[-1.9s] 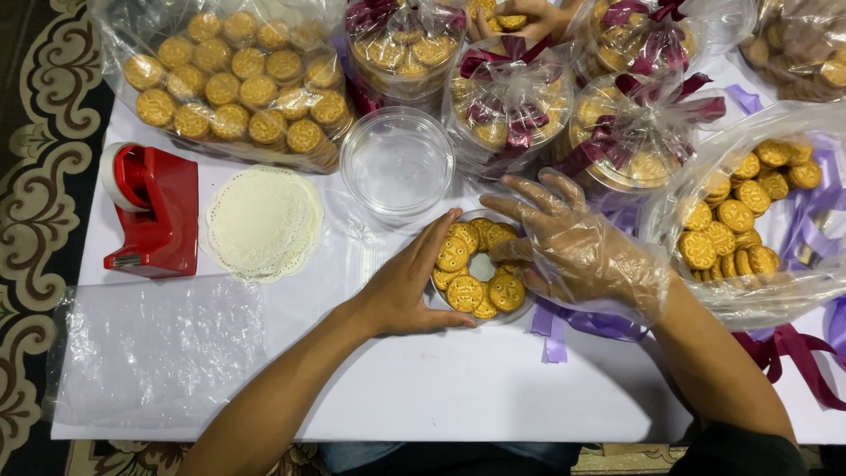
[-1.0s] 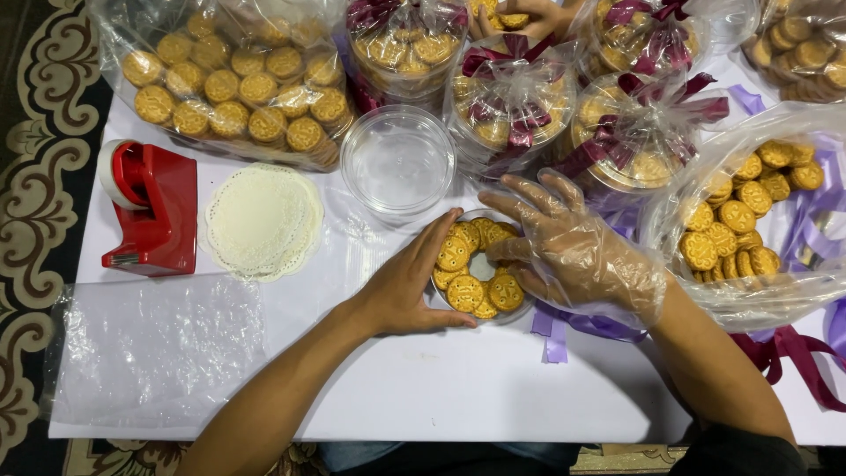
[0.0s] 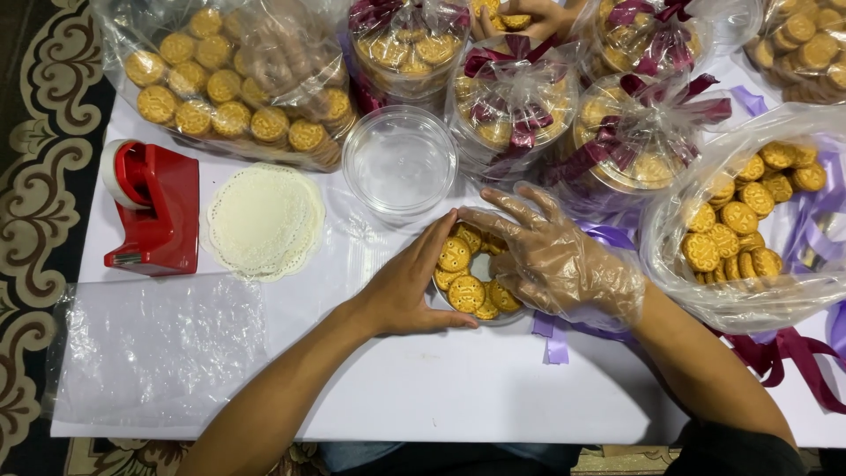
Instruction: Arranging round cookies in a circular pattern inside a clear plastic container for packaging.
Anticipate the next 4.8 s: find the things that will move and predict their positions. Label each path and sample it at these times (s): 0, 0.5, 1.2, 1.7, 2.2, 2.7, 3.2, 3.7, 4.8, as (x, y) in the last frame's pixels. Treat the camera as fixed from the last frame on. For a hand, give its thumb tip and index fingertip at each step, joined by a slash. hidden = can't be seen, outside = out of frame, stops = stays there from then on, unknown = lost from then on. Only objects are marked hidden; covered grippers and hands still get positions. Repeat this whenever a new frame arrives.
right hand: (482, 294)/(462, 249) (488, 285)/(487, 278) (486, 276)/(471, 274) (481, 303)/(450, 263) (480, 284)/(454, 259) (478, 279)/(455, 256) (492, 262)/(486, 266) (503, 315)/(461, 268) (501, 339)/(451, 252)

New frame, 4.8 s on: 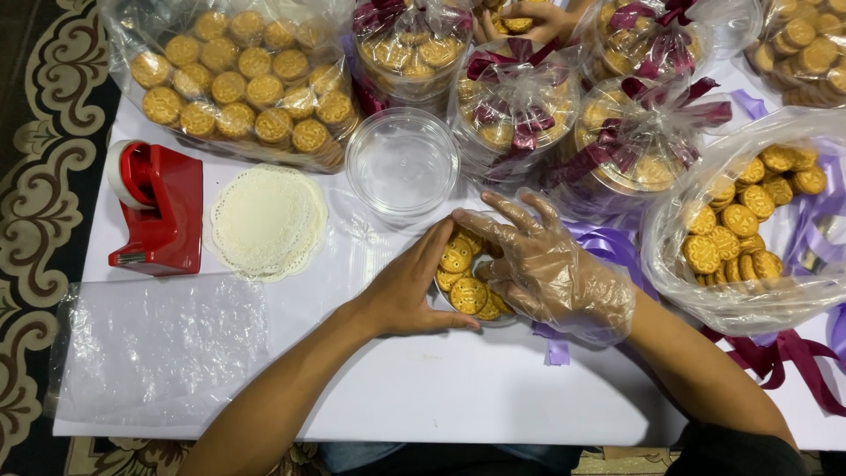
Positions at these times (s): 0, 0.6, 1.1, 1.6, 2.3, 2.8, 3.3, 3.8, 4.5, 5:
right hand: (502, 340)/(453, 253) (479, 334)/(454, 251) (478, 309)/(452, 264) (472, 300)/(457, 259) (494, 291)/(481, 280) (489, 284)/(486, 274) (490, 275)/(503, 286) (486, 282)/(500, 285) (778, 170)/(803, 160) (737, 190)/(754, 155)

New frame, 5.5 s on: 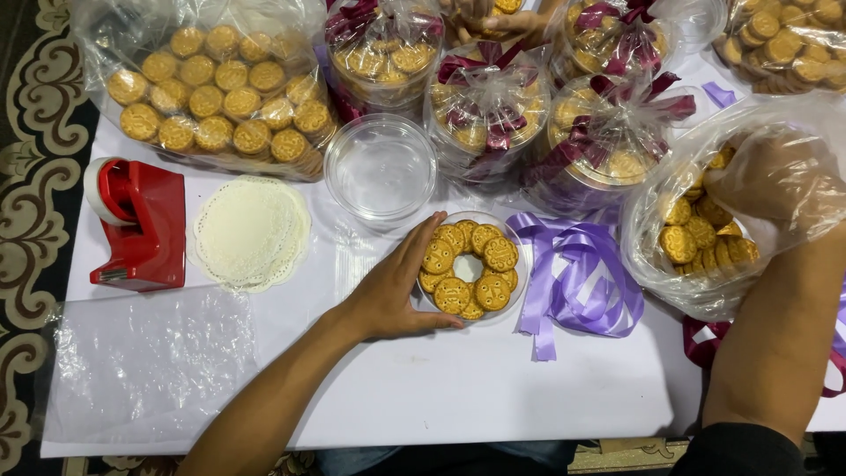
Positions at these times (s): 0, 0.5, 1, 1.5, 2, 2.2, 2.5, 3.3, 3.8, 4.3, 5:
round golden cookie: hidden (744, 154) (763, 100) (479, 235) (468, 240) stops
right hand: (708, 163)/(749, 168) (779, 173)/(787, 145) (704, 129)/(743, 115) (486, 252)/(492, 236) (471, 257)/(484, 241) (468, 255)/(479, 239) (472, 259)/(478, 237) (477, 252)/(488, 242) (481, 276)/(469, 270) (489, 281)/(475, 278) (488, 282)/(470, 275)

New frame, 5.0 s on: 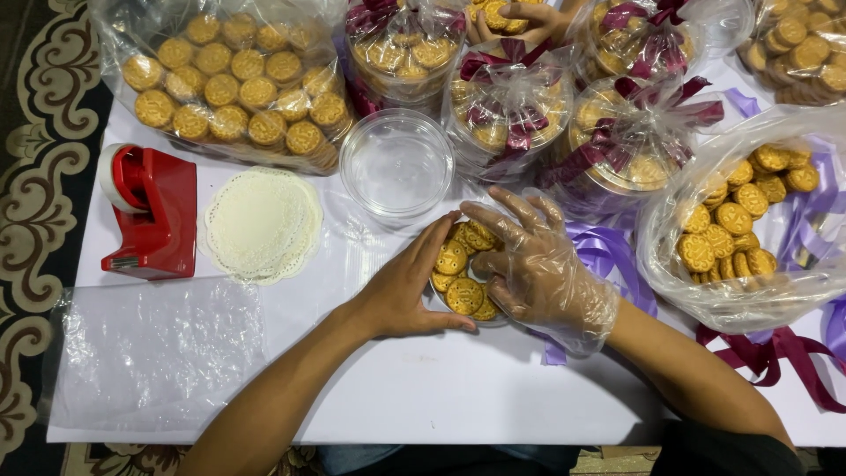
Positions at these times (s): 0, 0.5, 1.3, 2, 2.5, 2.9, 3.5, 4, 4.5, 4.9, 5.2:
right hand: (502, 282)/(483, 275) (504, 278)/(490, 270) (509, 261)/(513, 243) (521, 293)/(502, 269) (506, 248)/(509, 236) (493, 249)/(494, 233) (510, 261)/(507, 268) (518, 269)/(510, 279) (515, 280)/(494, 288) (519, 277)/(493, 285) (505, 280)/(498, 286)

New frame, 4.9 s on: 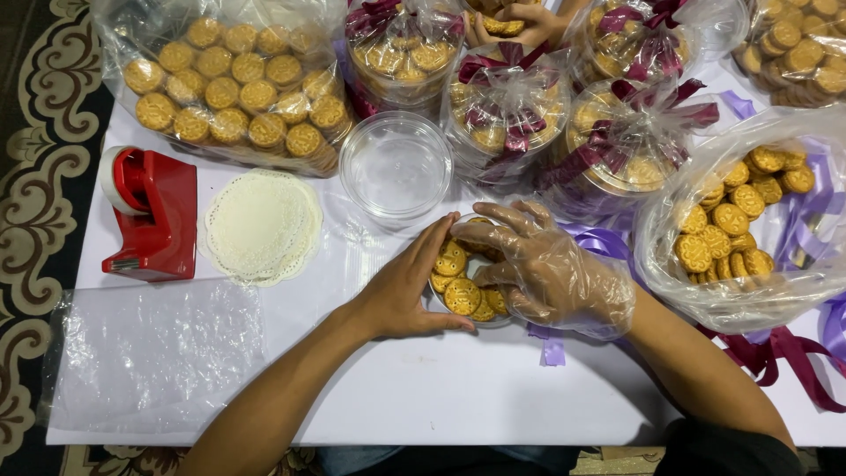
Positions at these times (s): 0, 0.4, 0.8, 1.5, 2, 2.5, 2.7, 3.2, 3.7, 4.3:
right hand: (516, 278)/(491, 286) (503, 281)/(496, 287) (523, 267)/(505, 272) (523, 262)/(497, 260) (517, 277)/(485, 270) (518, 266)/(479, 255) (511, 255)/(480, 242) (515, 249)/(483, 231) (525, 251)/(501, 246) (521, 255)/(507, 240)

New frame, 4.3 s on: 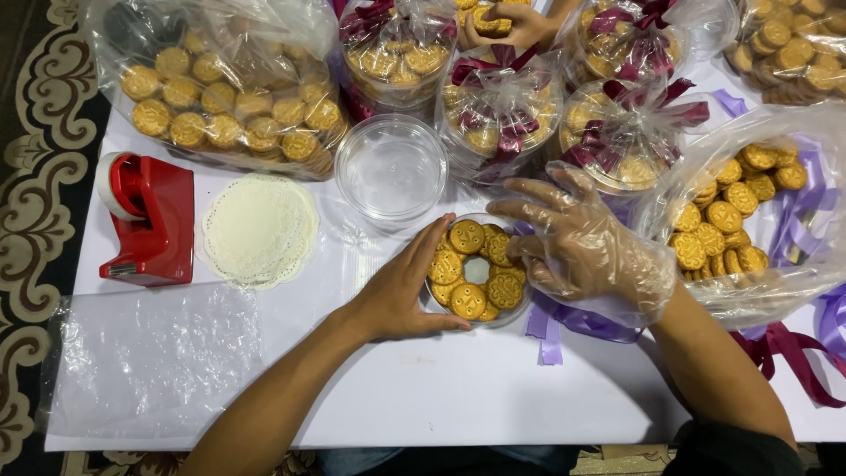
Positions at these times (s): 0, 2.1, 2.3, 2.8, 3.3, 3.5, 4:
round golden cookie: hidden hidden hidden (823, 134) (619, 189) (527, 229) (485, 249)
right hand: (517, 255)/(503, 240) (832, 182)/(841, 156) (759, 168)/(773, 143) (792, 138)/outside (606, 190)/(622, 179) (523, 243)/(525, 227) (492, 271)/(496, 246)

